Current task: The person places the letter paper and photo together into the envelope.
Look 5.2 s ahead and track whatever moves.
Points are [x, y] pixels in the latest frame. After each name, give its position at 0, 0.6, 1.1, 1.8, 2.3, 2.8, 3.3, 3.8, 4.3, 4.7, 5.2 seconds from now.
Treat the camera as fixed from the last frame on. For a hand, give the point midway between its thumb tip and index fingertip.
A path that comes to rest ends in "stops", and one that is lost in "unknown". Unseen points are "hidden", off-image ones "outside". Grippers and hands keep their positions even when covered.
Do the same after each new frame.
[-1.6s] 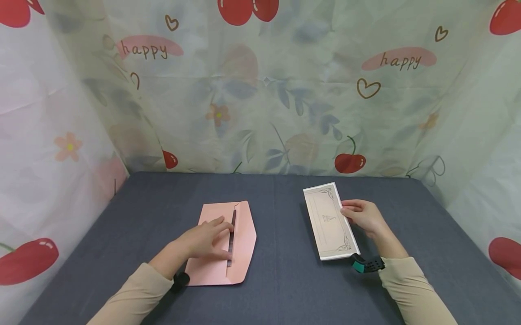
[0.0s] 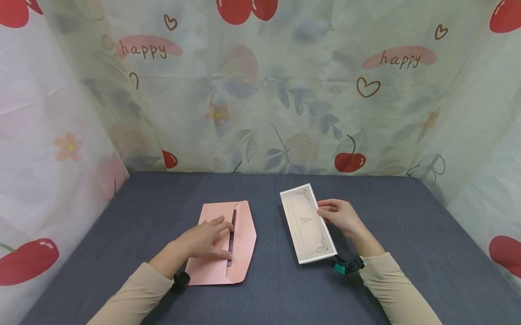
white bordered letter paper with photo: [308, 224] [299, 225] [291, 227] [279, 230] [270, 232] [264, 234] [259, 235] [254, 236] [251, 236] stops
right hand: [315, 205] [307, 205] [300, 207] [288, 209] [279, 211] [274, 214] [270, 215] [266, 217] [263, 218] stops

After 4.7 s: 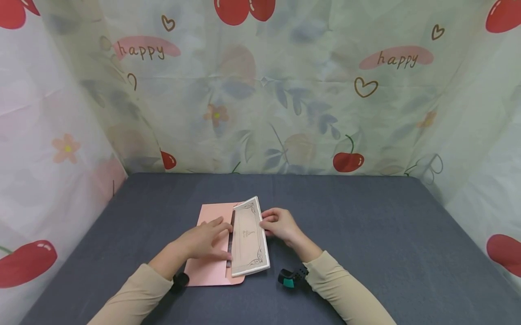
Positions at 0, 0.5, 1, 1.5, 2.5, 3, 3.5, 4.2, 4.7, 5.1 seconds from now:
white bordered letter paper with photo: [249, 237] [246, 238] [244, 238] [243, 238] [245, 237] [245, 237] [244, 237] [240, 239] stops
right hand: [261, 219] [259, 220] [257, 221] [256, 220] [259, 220] [259, 220] [258, 219] [252, 221] stops

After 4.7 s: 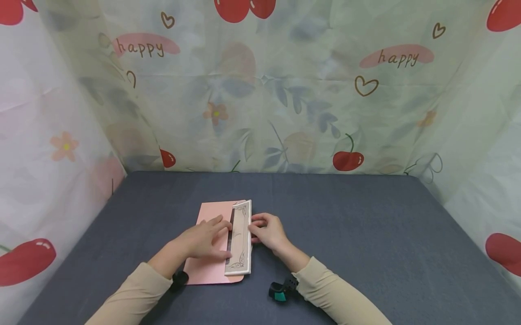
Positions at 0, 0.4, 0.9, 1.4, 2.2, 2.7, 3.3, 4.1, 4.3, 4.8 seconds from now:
right hand: [251, 221] [250, 220] [248, 222] [247, 222] [245, 223] [242, 224] [240, 224] stops

